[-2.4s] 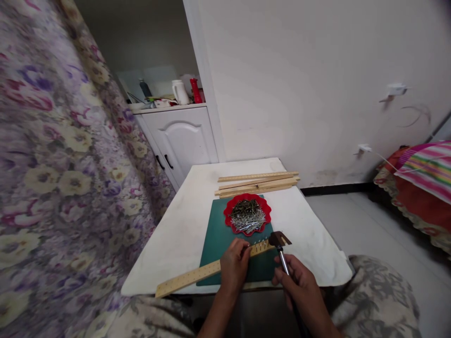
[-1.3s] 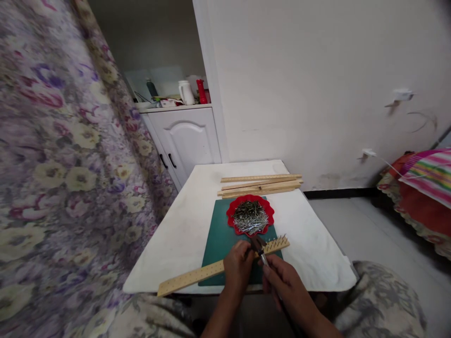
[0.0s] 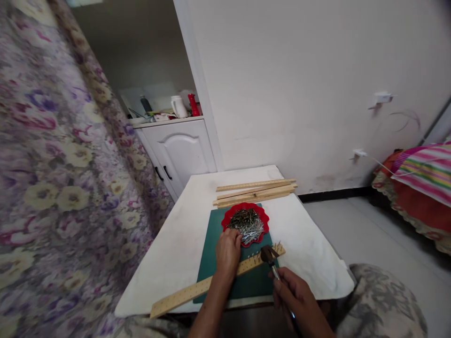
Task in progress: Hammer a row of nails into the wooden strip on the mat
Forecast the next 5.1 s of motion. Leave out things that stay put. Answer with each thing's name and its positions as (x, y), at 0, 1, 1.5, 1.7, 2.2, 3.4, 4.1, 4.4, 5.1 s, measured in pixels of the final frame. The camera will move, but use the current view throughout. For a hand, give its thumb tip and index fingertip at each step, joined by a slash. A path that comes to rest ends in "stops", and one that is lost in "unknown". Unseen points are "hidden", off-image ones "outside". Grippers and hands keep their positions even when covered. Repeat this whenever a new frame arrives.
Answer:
claw hammer: (276, 274) (277, 269) (279, 271) (276, 268) (287, 258) (282, 265) (262, 275) (263, 275) (278, 268)
small metal nail: (240, 234) (239, 267) (260, 280) (260, 276) (248, 260) (250, 260) (248, 263) (247, 262) hidden
left hand: (238, 236)/(241, 238) (237, 268)/(237, 278) (253, 278)/(254, 283) (257, 276)/(255, 277) (248, 262)/(249, 267) (248, 264)/(253, 265) (247, 267)/(253, 272) (248, 265)/(253, 273) (238, 252)/(242, 252)
right hand: (273, 278)/(270, 284) (267, 274)/(266, 266) (268, 281)/(270, 269) (265, 278)/(267, 265) (281, 259)/(278, 254) (278, 264)/(275, 263) (260, 279)/(261, 289) (260, 280)/(261, 288) (276, 271)/(272, 273)

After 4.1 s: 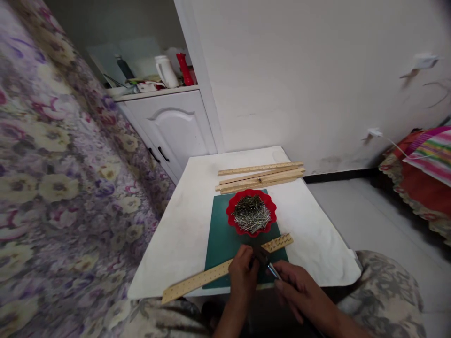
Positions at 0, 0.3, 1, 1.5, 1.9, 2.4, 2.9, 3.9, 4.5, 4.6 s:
claw hammer: (274, 272) (274, 272) (290, 265) (292, 265) (292, 264) (289, 262) (286, 269) (288, 269) (267, 269) (267, 270)
small metal nail: hidden hidden hidden (243, 218) (238, 228) (269, 275) (272, 278) (253, 250) stops
left hand: (254, 256)/(260, 261) (255, 255)/(261, 262) (245, 244)/(249, 242) (244, 226)/(245, 229) (236, 229)/(239, 232) (262, 276)/(260, 284) (264, 275)/(264, 276) (251, 252)/(254, 253) (248, 256)/(251, 262) (249, 255)/(251, 261)
right hand: (272, 279)/(273, 286) (273, 279)/(272, 283) (290, 270)/(282, 267) (293, 272)/(283, 270) (290, 271)/(282, 267) (282, 272)/(279, 264) (280, 281)/(279, 270) (280, 276)/(276, 268) (265, 281)/(261, 277) (266, 281)/(260, 275)

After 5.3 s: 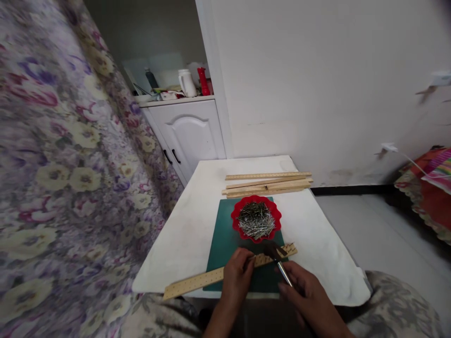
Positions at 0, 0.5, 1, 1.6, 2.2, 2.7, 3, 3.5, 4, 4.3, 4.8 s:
claw hammer: (285, 274) (298, 274) (297, 274) (292, 277) (288, 279) (294, 275) (295, 276) (277, 281) stops
small metal nail: hidden hidden (247, 225) (279, 291) (270, 286) (254, 260) stops
left hand: (252, 259)/(256, 260) (247, 229)/(248, 232) (245, 228)/(247, 230) (276, 296)/(274, 297) (264, 287)/(264, 286) (252, 262)/(256, 264) stops
right hand: (278, 282)/(274, 275) (293, 281)/(289, 274) (291, 278)/(286, 273) (284, 286)/(282, 276) (283, 288)/(279, 280) (287, 283)/(282, 276) (287, 280)/(285, 276) (276, 295)/(272, 290) stops

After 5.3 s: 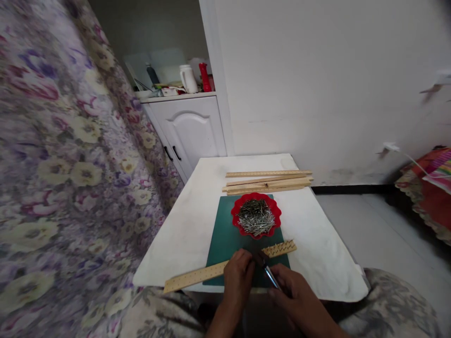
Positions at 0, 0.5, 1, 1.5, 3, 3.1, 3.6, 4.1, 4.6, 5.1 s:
claw hammer: (272, 277) (302, 266) (307, 264) (310, 264) (295, 267) (295, 268) (293, 271) (296, 269) (295, 269) (276, 267)
small metal nail: hidden hidden hidden (261, 217) (285, 279) (285, 280) (270, 278) (256, 251) stops
left hand: (252, 258)/(255, 265) (243, 265)/(244, 256) (246, 248)/(249, 243) (259, 222)/(261, 225) (283, 284)/(286, 291) (284, 285)/(287, 292) (268, 282)/(272, 284) (255, 251)/(257, 255) stops
right hand: (273, 294)/(266, 287) (296, 269)/(292, 263) (302, 267)/(297, 265) (305, 266)/(300, 265) (288, 276)/(285, 267) (288, 277)/(285, 267) (285, 278)/(283, 271) (290, 274)/(288, 265) (288, 274)/(286, 268) (270, 275)/(266, 268)

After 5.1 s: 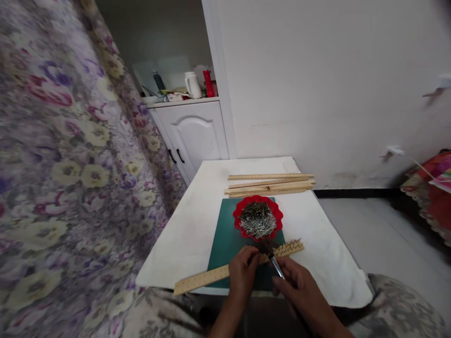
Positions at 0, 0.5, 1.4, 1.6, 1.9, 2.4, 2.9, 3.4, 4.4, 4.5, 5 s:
claw hammer: (278, 269) (276, 269) (287, 273) (300, 272) (306, 270) (313, 268) (311, 269) (306, 270) (301, 275) (301, 274) (293, 276)
small metal nail: hidden hidden hidden hidden hidden hidden (269, 211) (249, 234) (260, 257) stops
left hand: (258, 255)/(262, 257) (256, 256)/(261, 259) (258, 256)/(261, 258) (253, 248)/(257, 248) (263, 219)/(267, 221) (269, 216)/(268, 221) (269, 217)/(267, 222) (249, 235)/(249, 235) (259, 258)/(261, 260) stops
right hand: (271, 277)/(268, 269) (270, 278)/(265, 271) (282, 282)/(278, 278) (295, 277)/(290, 273) (304, 276)/(296, 272) (309, 272)/(301, 270) (307, 272)/(297, 267) (301, 275)/(295, 269) (295, 277)/(292, 275) (296, 278)/(292, 275) (289, 284)/(284, 281)

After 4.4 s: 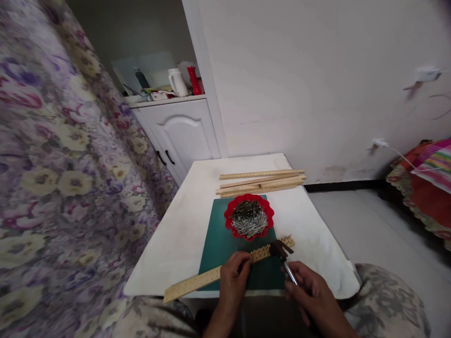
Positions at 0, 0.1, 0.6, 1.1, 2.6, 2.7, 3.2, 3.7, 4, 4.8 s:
claw hammer: (290, 273) (290, 273) (282, 276) (268, 281) (287, 275) (288, 275) (292, 274) (291, 272) (285, 265) (285, 272)
small metal nail: hidden hidden hidden hidden hidden hidden (241, 218) (234, 223) (251, 250) (271, 281)
left hand: (250, 258)/(252, 261) (251, 259)/(253, 261) (251, 260)/(255, 260) (249, 261)/(255, 265) (251, 261)/(254, 263) (250, 263)/(254, 263) (240, 222)/(244, 226) (231, 230)/(236, 232) (243, 251)/(244, 259) (267, 282)/(266, 280)
right hand: (284, 277)/(282, 273) (284, 278)/(282, 274) (277, 285)/(273, 281) (268, 295)/(262, 289) (281, 280)/(279, 279) (282, 281)/(279, 278) (290, 281)/(284, 278) (287, 277)/(283, 275) (275, 272)/(276, 264) (276, 278)/(277, 269)

